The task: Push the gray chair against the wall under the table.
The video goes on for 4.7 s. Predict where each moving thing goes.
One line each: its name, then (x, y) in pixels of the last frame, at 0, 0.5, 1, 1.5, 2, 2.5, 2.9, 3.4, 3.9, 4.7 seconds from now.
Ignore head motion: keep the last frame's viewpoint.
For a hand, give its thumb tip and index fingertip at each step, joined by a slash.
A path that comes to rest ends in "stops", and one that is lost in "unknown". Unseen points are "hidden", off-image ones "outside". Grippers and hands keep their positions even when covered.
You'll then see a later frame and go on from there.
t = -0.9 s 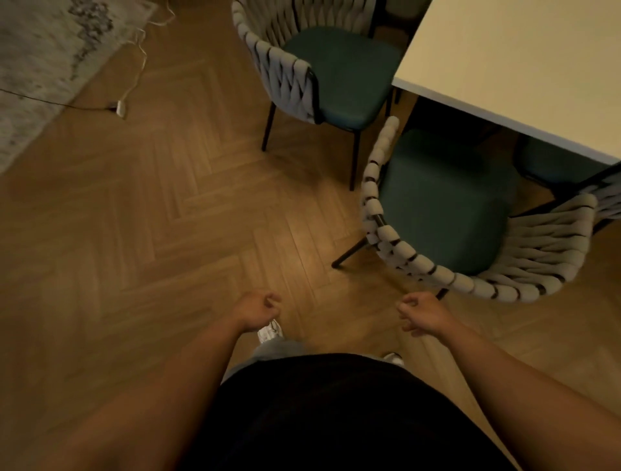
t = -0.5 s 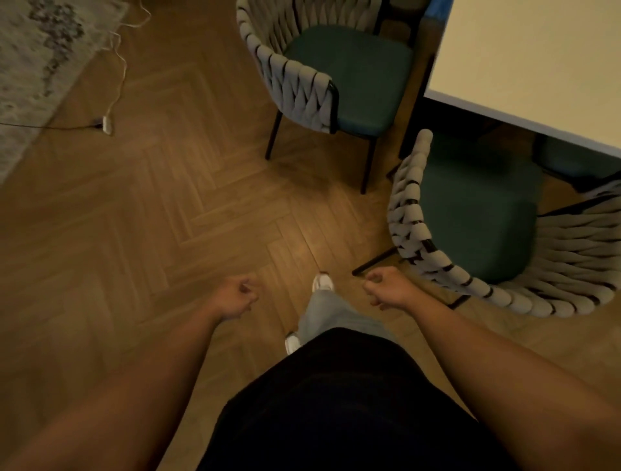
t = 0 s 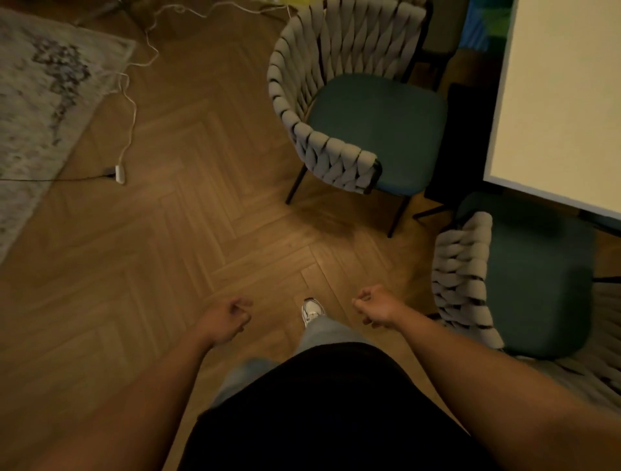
woven chair with green seat: (361, 121) (361, 121) (361, 121) (361, 121) (356, 125) (363, 135) (379, 138) (385, 139) stops
left hand: (242, 315)/(249, 308) (177, 179)/(190, 179) (158, 66)/(168, 72) (246, 14)/(249, 18) outside/(314, 11) (317, 23)/(334, 21) (331, 32)/(345, 32) (338, 33)/(352, 34) (337, 32)/(351, 32) (330, 25)/(337, 33)
right hand: (351, 300)/(356, 297) (280, 208)/(282, 212) (237, 112)/(235, 118) (257, 58)/(252, 64) (281, 50)/(281, 65) (293, 63)/(292, 78) (312, 71)/(311, 86) (319, 70)/(317, 83) (316, 72)/(314, 86) (314, 70)/(306, 80)

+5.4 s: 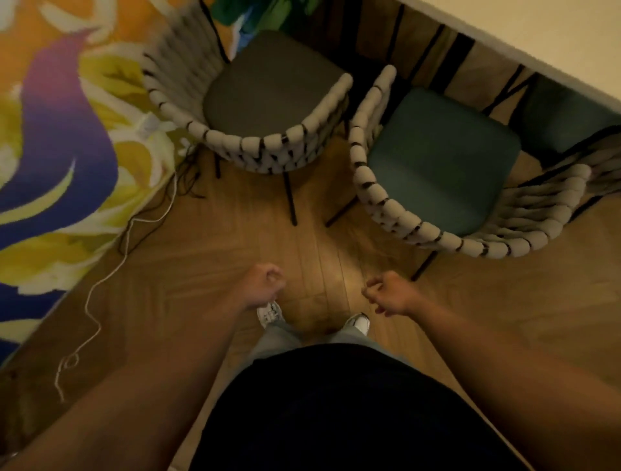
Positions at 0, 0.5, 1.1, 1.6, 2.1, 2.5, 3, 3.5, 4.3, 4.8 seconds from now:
woven chair with gray seat: (257, 97) (257, 97) (257, 97) (257, 97) (250, 98) (265, 90) (274, 83) stops
left hand: (280, 281)/(282, 278) (152, 280)/(158, 275) (123, 173)/(128, 171) (151, 91)/(155, 104) (168, 96)/(171, 97) (187, 91)/(190, 93) (199, 81)/(201, 85) (199, 81)/(201, 84) (201, 81)/(197, 75) (198, 82)/(196, 73)
right hand: (360, 289)/(366, 286) (252, 235)/(262, 235) (207, 169)/(213, 177) (206, 124)/(209, 135) (215, 126)/(219, 133) (231, 118)/(233, 119) (241, 110)/(242, 109) (241, 110)/(243, 112) (249, 101)/(247, 107) (243, 106)/(242, 110)

